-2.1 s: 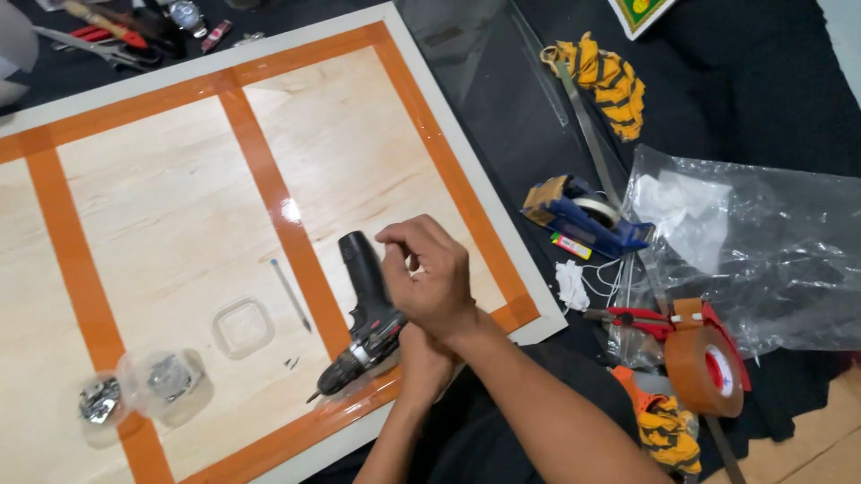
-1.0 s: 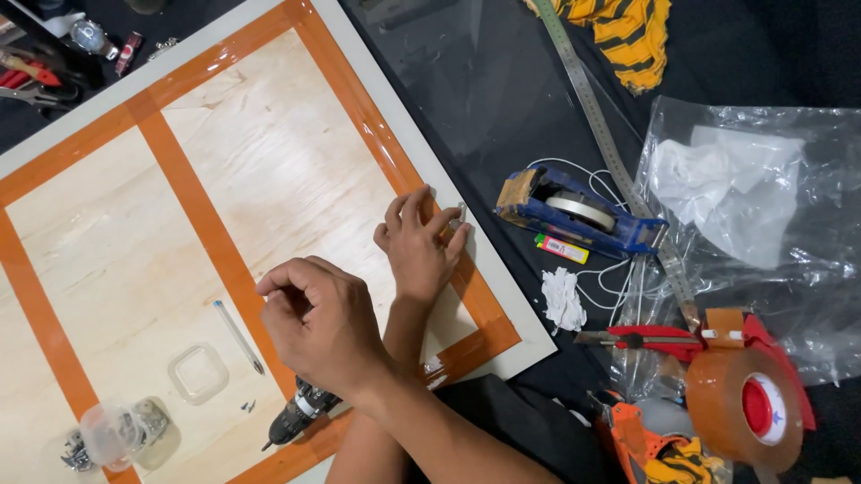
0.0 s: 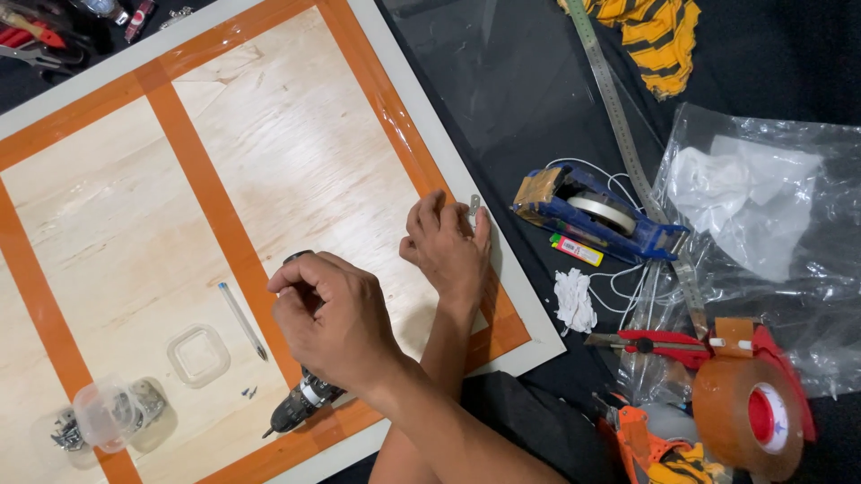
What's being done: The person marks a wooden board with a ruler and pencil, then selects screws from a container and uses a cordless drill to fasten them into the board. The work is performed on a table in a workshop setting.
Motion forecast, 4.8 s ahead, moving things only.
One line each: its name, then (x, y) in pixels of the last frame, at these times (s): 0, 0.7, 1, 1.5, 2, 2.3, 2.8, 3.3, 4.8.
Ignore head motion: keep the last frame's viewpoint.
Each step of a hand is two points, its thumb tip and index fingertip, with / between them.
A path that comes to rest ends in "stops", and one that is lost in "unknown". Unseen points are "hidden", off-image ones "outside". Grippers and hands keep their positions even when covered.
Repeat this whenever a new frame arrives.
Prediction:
right hand: (290, 292)/(279, 293) (285, 296)/(273, 299) (282, 298)/(273, 300) (281, 299)/(271, 302) stops

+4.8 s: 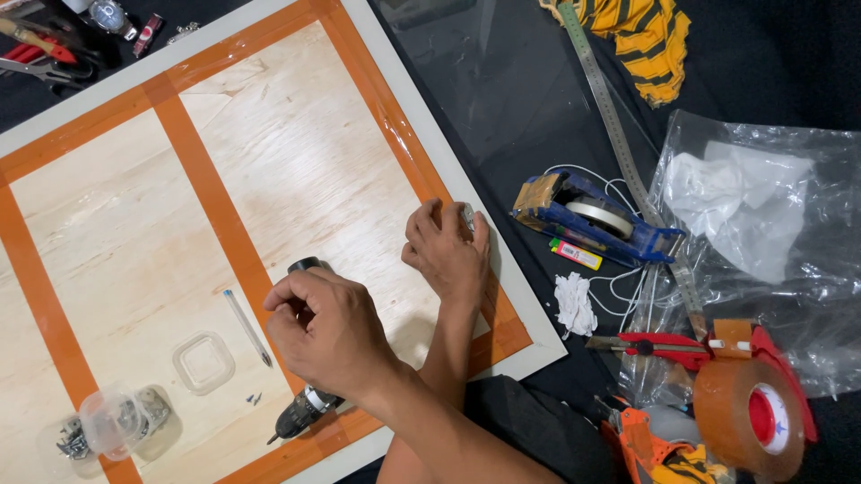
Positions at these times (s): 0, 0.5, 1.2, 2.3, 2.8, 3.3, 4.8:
black cordless drill: (320, 397) (320, 397) (320, 397) (320, 397) (329, 378) (393, 383) (573, 276)
left hand: (475, 215)/(461, 211) (478, 216)/(461, 210) (484, 226)/(463, 209) (246, 367)/(248, 361) (177, 435)/(181, 425) (168, 475)/(176, 476) (469, 228)/(476, 223)
right hand: (285, 308)/(273, 309) (285, 308)/(273, 309) (296, 301)/(282, 297) (330, 363)/(283, 350) (338, 357)/(312, 343) (433, 363)/(401, 342) (553, 313)/(566, 332)

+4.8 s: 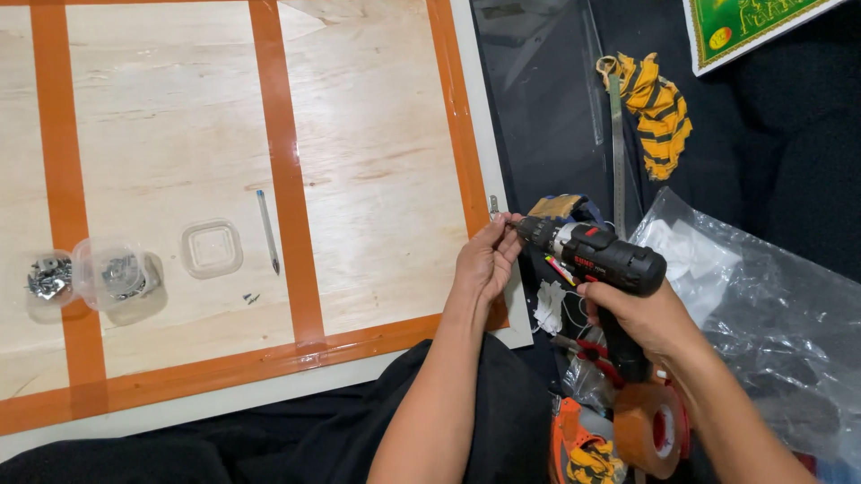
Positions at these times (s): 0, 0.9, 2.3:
black cordless drill: (605, 262) (569, 321) (513, 359)
left hand: (502, 216)/(508, 214) (532, 263)/(550, 256) (507, 295)/(512, 292)
right hand: (576, 288)/(583, 304) (563, 363)/(573, 326) (497, 194)/(498, 193)

